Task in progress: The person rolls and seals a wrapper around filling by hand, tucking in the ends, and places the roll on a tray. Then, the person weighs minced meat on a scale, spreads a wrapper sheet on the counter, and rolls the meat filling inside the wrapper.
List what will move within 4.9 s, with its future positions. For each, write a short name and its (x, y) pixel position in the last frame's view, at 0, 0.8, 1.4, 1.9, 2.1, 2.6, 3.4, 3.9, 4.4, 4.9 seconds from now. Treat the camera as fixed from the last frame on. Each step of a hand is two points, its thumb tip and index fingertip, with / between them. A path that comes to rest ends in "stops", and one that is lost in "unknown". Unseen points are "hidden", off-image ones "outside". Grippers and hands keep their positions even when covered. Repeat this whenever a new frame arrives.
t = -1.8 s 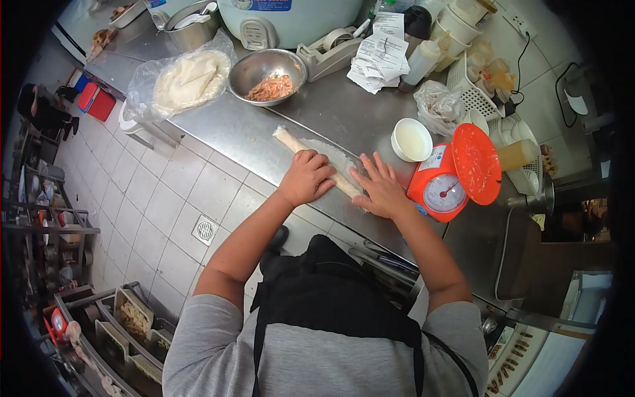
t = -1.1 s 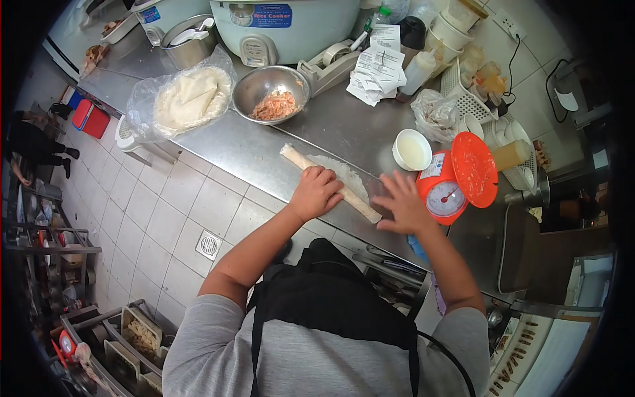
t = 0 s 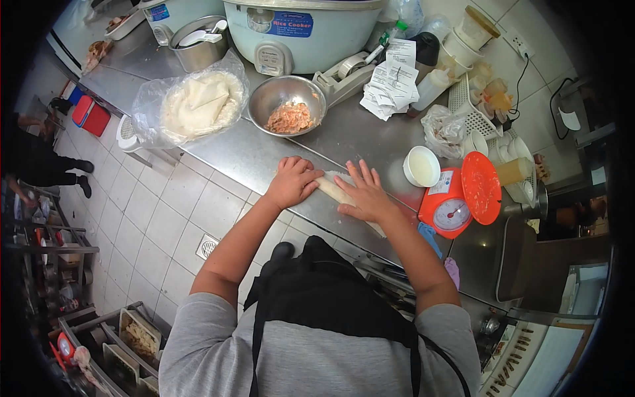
long wrapped spring roll: (336, 194) (337, 195) (336, 194) (339, 195) (344, 199) (352, 199) (350, 188) (354, 184) stops
left hand: (316, 186)/(322, 174) (305, 181)/(308, 169) unknown
right hand: (341, 211)/(342, 179) (349, 192)/(352, 172) (326, 201)/(319, 173) (343, 206)/(343, 176) (361, 218)/(367, 189) (368, 220)/(373, 210) (356, 199)/(357, 191) (362, 196)/(365, 189) (366, 188)/(369, 180) (356, 196)/(363, 184)

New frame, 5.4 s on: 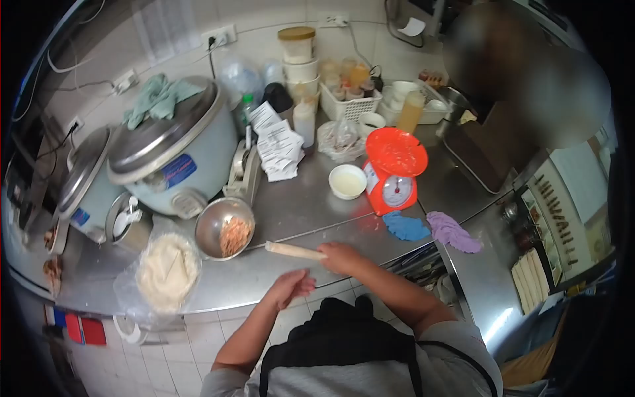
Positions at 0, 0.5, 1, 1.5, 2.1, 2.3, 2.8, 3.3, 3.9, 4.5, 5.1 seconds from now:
long wrapped spring roll: (319, 256) (330, 238) (383, 233) (405, 227) (376, 248) (368, 233) (327, 234) (299, 244) (288, 249) (382, 216) (480, 244)
left hand: (302, 268)/(308, 269) (325, 204)/(323, 206) (399, 214)/(397, 207) (415, 222)/(412, 216) (402, 243)/(399, 235) (380, 233)/(375, 222) (333, 228)/(327, 219) (312, 240)/(306, 231) (276, 215)/(281, 216) (276, 226)/(327, 208) (493, 241)/(493, 234)
right hand: (322, 262)/(322, 253) (343, 255)/(340, 240) (406, 225)/(396, 209) (421, 216)/(420, 210) (398, 233)/(399, 226) (380, 230)/(383, 222) (330, 227)/(330, 224) (305, 272)/(304, 242) (300, 280)/(293, 254) (429, 202)/(425, 184) (501, 242)/(510, 227)

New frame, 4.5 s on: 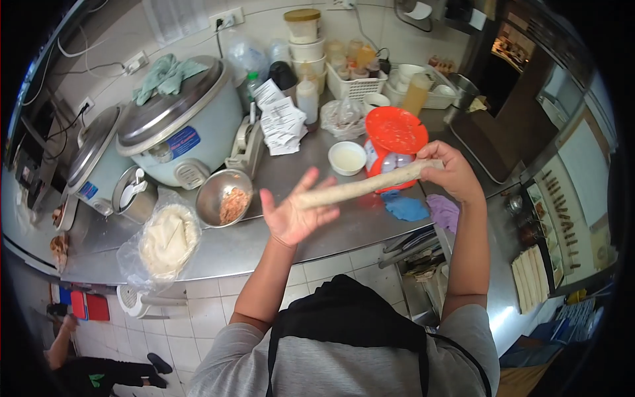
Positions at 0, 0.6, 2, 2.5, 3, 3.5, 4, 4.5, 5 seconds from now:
long wrapped spring roll: (369, 185) (484, 228) (525, 246) (524, 248) (518, 253) (531, 244) (530, 249) (522, 265) (544, 276)
left hand: (264, 189)/(316, 175) (489, 225)/(489, 218) (516, 244)/(516, 239) (518, 245)/(516, 241) (533, 249)/(531, 237) (521, 242)/(522, 238) (522, 250)/(519, 246) (532, 247)/(530, 241) (516, 238)/(510, 232)
right hand: (419, 175)/(416, 157) (497, 226)/(506, 210) (524, 245)/(526, 241) (522, 251)/(522, 242) (491, 264)/(486, 247) (530, 249)/(534, 244) (522, 262)/(531, 250) (510, 267)/(507, 253) (533, 273)/(538, 265)

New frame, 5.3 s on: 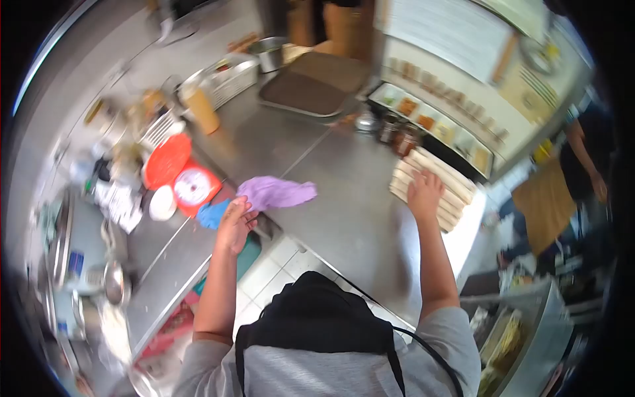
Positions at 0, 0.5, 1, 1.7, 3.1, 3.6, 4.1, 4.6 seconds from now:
thin round wrapper sheet: (115, 331) (115, 331) (111, 330) (83, 325) (161, 268) (164, 283) stops
left hand: (241, 201)/(245, 199) (127, 301)/(138, 300) (107, 337)/(103, 341) (64, 306)/(65, 306) (146, 297)/(145, 293) (124, 305)/(129, 302) (128, 301)/(125, 295) (123, 300)/(120, 293)
right hand: (412, 184)/(412, 172) (222, 232)/(216, 228) (119, 291)/(114, 290) (90, 330)/(75, 294) (172, 286)/(170, 285) (136, 275)/(135, 272) (127, 289)/(113, 280) (126, 291)/(119, 277)

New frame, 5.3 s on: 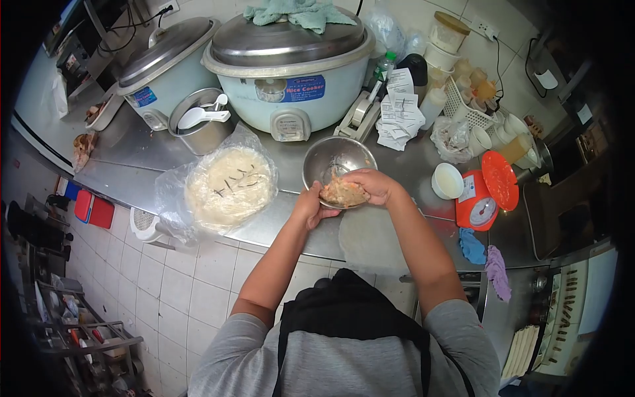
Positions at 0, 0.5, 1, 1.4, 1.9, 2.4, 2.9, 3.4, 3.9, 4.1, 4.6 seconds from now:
stainless steel mixing bowl: (339, 172) (326, 170) (392, 186) (449, 218) (459, 223) (467, 225) (475, 227) (461, 213) (343, 180) (331, 180) (330, 181)
portion of minced meat: (344, 193) (501, 172) (501, 184) (501, 184) (501, 184) (501, 184) (501, 184) (499, 182) (497, 179) (496, 188) (516, 190)
left hand: (315, 180)/(330, 188) (310, 188)/(322, 190) (376, 211)/(380, 207) (433, 239)/(431, 233) (444, 246)/(441, 237) (454, 247)/(449, 231) (459, 250)/(454, 233) (445, 236)/(442, 226) (334, 202)/(340, 199) (321, 199)/(329, 200) (326, 242)/(318, 234)
right hand: (343, 175)/(334, 182) (501, 160)/(496, 163) (520, 178)/(518, 169) (537, 205)/(535, 196) (540, 215)/(538, 207) (486, 237)/(483, 224) (459, 231)/(455, 224) (515, 186)/(507, 186) (492, 180)/(494, 172) (495, 186)/(497, 178) (515, 181)/(511, 172)

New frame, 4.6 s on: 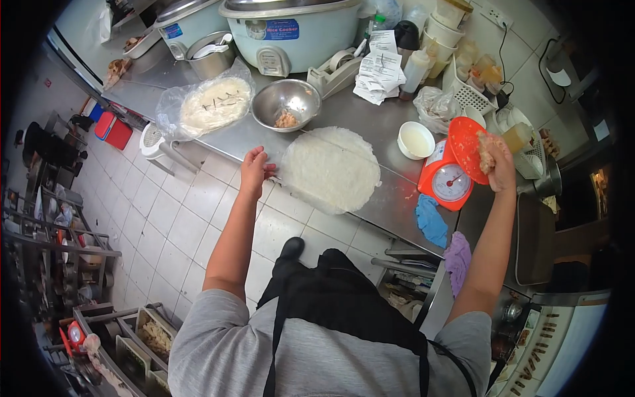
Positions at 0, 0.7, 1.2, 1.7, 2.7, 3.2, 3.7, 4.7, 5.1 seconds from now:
portion of minced meat: (486, 155) (329, 170) (328, 165) (330, 162) (329, 165) (331, 164) (330, 164) (343, 172) (342, 172)
left hand: (264, 151)/(263, 147) (320, 180)/(331, 150) (318, 172)/(332, 150) (325, 166)/(337, 152) (319, 169)/(332, 153) (326, 170)/(335, 157) (320, 168)/(331, 155) (340, 175)/(345, 167) (337, 175)/(345, 166)
right hand: (485, 143)/(482, 134) (325, 178)/(338, 155) (325, 175)/(340, 154) (330, 171)/(335, 165) (331, 175)/(341, 159) (331, 173)/(340, 162) (327, 171)/(334, 161) (343, 177)/(349, 170) (341, 180)/(348, 170)

